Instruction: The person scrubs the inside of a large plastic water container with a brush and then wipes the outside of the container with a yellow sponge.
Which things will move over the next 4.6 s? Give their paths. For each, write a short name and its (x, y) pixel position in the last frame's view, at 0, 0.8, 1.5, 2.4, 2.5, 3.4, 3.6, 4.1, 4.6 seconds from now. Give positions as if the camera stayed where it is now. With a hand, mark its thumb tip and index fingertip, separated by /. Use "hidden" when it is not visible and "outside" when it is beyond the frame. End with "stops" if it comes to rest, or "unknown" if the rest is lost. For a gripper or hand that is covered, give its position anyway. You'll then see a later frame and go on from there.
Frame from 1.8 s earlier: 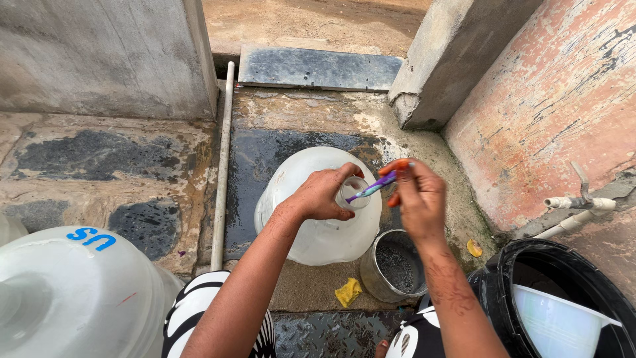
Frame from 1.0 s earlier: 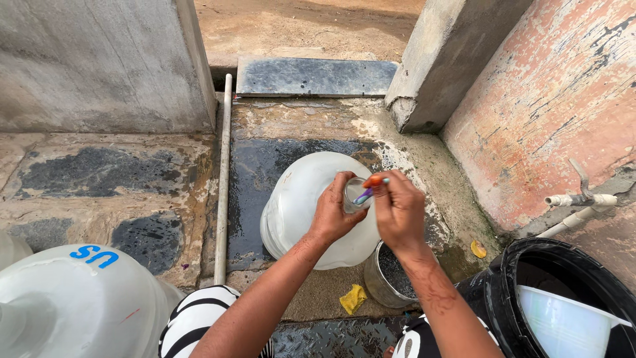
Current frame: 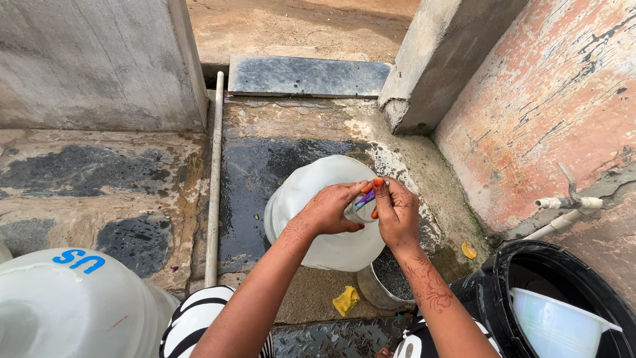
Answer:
large plain translucent water container: (326, 213) (327, 210) (330, 211) (331, 210) (330, 210) (330, 208) (329, 205) (326, 199) (314, 181)
purple and teal toothbrush: (368, 198) (403, 200) (376, 194) (384, 195) (371, 196) (400, 196) (371, 197) (441, 191) (393, 260)
yellow sponge: (346, 300) (346, 300) (346, 300) (346, 300) (346, 300) (346, 300) (346, 300) (346, 300) (352, 277)
left hand: (360, 229)/(368, 180) (359, 228)/(368, 189) (357, 232)/(369, 189) (358, 228)/(368, 190) (358, 229)/(365, 192) (354, 227)/(366, 189) (355, 226)/(365, 189) (360, 226)/(358, 181) (327, 200)/(332, 167)
right hand: (376, 180)/(366, 191) (448, 177)/(424, 182) (389, 175)/(378, 184) (411, 173)/(397, 184) (383, 178)/(373, 189) (424, 176)/(410, 190) (378, 182)/(371, 191) (466, 181)/(459, 183) (345, 289)/(345, 283)

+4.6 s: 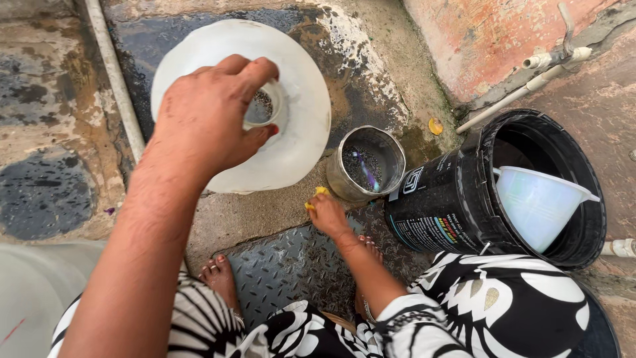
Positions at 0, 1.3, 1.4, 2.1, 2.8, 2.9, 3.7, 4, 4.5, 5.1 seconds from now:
large plain translucent water container: (244, 106) (248, 121) (240, 122) (226, 137) (223, 155) (218, 154) (217, 158) (208, 147) (197, 144) (211, 131)
yellow sponge: (317, 197) (323, 83) (266, 156) (223, 190) (262, 141) (246, 103) (257, 91) (250, 149) (292, 142) (299, 119)
left hand: (271, 134)/(268, 79) (259, 121)/(258, 86) (265, 106)/(248, 85) (211, 93)/(197, 86) (176, 125)/(156, 109) (176, 127)/(159, 112) (164, 116)/(155, 99) (141, 104)/(135, 92) (136, 81)/outside (133, 82)/(107, 65)
right hand: (310, 209)/(310, 203) (321, 107)/(311, 89) (264, 180)/(261, 161) (259, 191)/(224, 155) (282, 129)/(279, 99) (265, 92)/(260, 67) (270, 75)/(259, 73) (261, 164)/(272, 123) (311, 128)/(292, 112) (312, 119)/(301, 111)

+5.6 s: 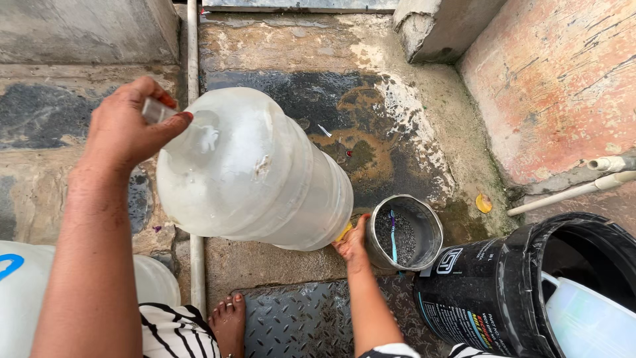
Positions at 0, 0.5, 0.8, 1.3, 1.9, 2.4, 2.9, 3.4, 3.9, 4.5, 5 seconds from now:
large plain translucent water container: (252, 169) (239, 187) (234, 187) (232, 189) (239, 204) (241, 202) (242, 202) (261, 199) (265, 199) (265, 192) (266, 199)
yellow sponge: (344, 232) (349, 223) (320, 181) (322, 186) (325, 192) (335, 204) (273, 235) (238, 252) (245, 195) (251, 210) (313, 144)
left hand: (193, 122)/(169, 109) (180, 131)/(158, 113) (166, 130)/(143, 115) (153, 131)/(131, 122) (171, 139)/(136, 120) (178, 137)/(125, 111) (173, 136)/(156, 129) (202, 127)/(178, 113) (222, 125)/(197, 110) (221, 126)/(202, 114) (210, 129)/(193, 119)
right hand: (371, 215)/(340, 215) (363, 205)/(335, 206) (326, 177)/(326, 173) (349, 215)/(344, 218) (328, 203)/(334, 190) (334, 210)/(341, 192) (258, 260)/(284, 211) (205, 296)/(234, 233) (200, 256)/(223, 192) (204, 246)/(246, 183) (315, 136)/(307, 121)

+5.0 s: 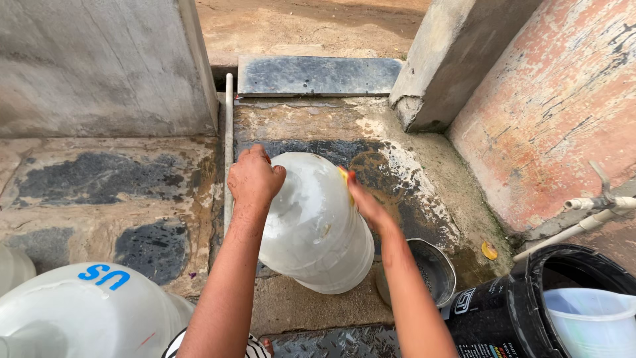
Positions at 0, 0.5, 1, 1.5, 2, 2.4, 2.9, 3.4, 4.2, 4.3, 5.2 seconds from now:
large plain translucent water container: (313, 221) (309, 215) (296, 212) (299, 207) (296, 210) (290, 216) (285, 225) (286, 225) (297, 217) (295, 217) (305, 220)
yellow sponge: (346, 181) (324, 222) (347, 218) (373, 240) (366, 223) (354, 221) (337, 217) (351, 223) (320, 215) (319, 230) (320, 171)
left hand: (276, 168)/(264, 161) (276, 168)/(263, 160) (255, 171)/(243, 163) (248, 170)/(240, 161) (243, 169)/(235, 161) (241, 168)/(232, 161) (236, 171)/(218, 165) (231, 174)/(209, 169) (251, 174)/(228, 161) (251, 175)/(228, 162) (280, 170)/(257, 150)
right hand: (350, 173)/(340, 166) (308, 247)/(324, 209) (356, 231)/(350, 207) (375, 247)/(375, 234) (365, 239)/(366, 220) (384, 269)/(357, 266) (346, 232)/(342, 211) (351, 234)/(354, 220) (309, 260)/(324, 211) (303, 272)/(323, 222) (295, 187)/(313, 158)

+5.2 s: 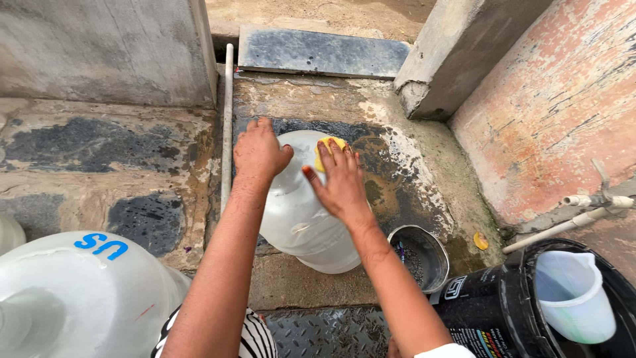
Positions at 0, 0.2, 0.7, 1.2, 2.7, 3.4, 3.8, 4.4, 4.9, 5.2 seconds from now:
large plain translucent water container: (310, 201) (322, 197) (314, 195) (312, 195) (299, 185) (293, 182) (293, 187) (285, 195) stops
yellow sponge: (329, 152) (294, 192) (330, 211) (320, 237) (368, 204) (368, 213) (363, 250) (345, 179) (367, 224) (330, 194)
left hand: (287, 149)/(265, 127) (296, 146)/(277, 124) (301, 148)/(287, 127) (300, 144)/(286, 124) (255, 148)/(241, 136) (243, 145)/(230, 134) (240, 149)/(227, 137) (233, 152)/(219, 142) stops
right hand: (303, 167)/(322, 139) (253, 244)/(273, 193) (301, 245)/(327, 206) (286, 269)/(325, 231) (365, 214)/(367, 199) (356, 221)/(367, 207) (382, 235)/(359, 235) (348, 194)/(340, 176) (360, 233)/(372, 222) (333, 224)/(327, 193)

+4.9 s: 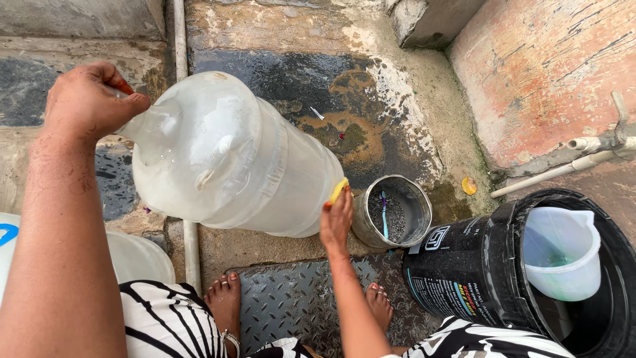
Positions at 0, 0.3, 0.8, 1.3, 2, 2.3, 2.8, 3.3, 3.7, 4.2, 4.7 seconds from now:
large plain translucent water container: (235, 156) (233, 158) (237, 159) (235, 151) (235, 154) (236, 161) (238, 169) (248, 167) (251, 165) (240, 162) (233, 159)
yellow sponge: (339, 190) (282, 163) (306, 182) (323, 196) (294, 197) (318, 170) (250, 213) (241, 206) (267, 198) (296, 189) (332, 198)
left hand: (146, 104)/(126, 95) (149, 106)/(127, 96) (152, 107)/(129, 95) (151, 98)/(126, 90) (157, 97)/(138, 94) (160, 99)/(145, 89) (166, 99)/(151, 91) (183, 93)/(166, 88) (217, 90)/(197, 79) (195, 94)/(179, 79) (176, 102)/(163, 89)
right hand: (329, 203)/(347, 185) (282, 204)/(282, 160) (354, 204)/(344, 203) (310, 208)/(327, 192) (275, 230)/(298, 198) (315, 165)/(317, 159) (237, 232)/(250, 204) (224, 226)/(254, 187) (202, 161)/(227, 112) (279, 208)/(305, 170) (316, 206)/(335, 184)

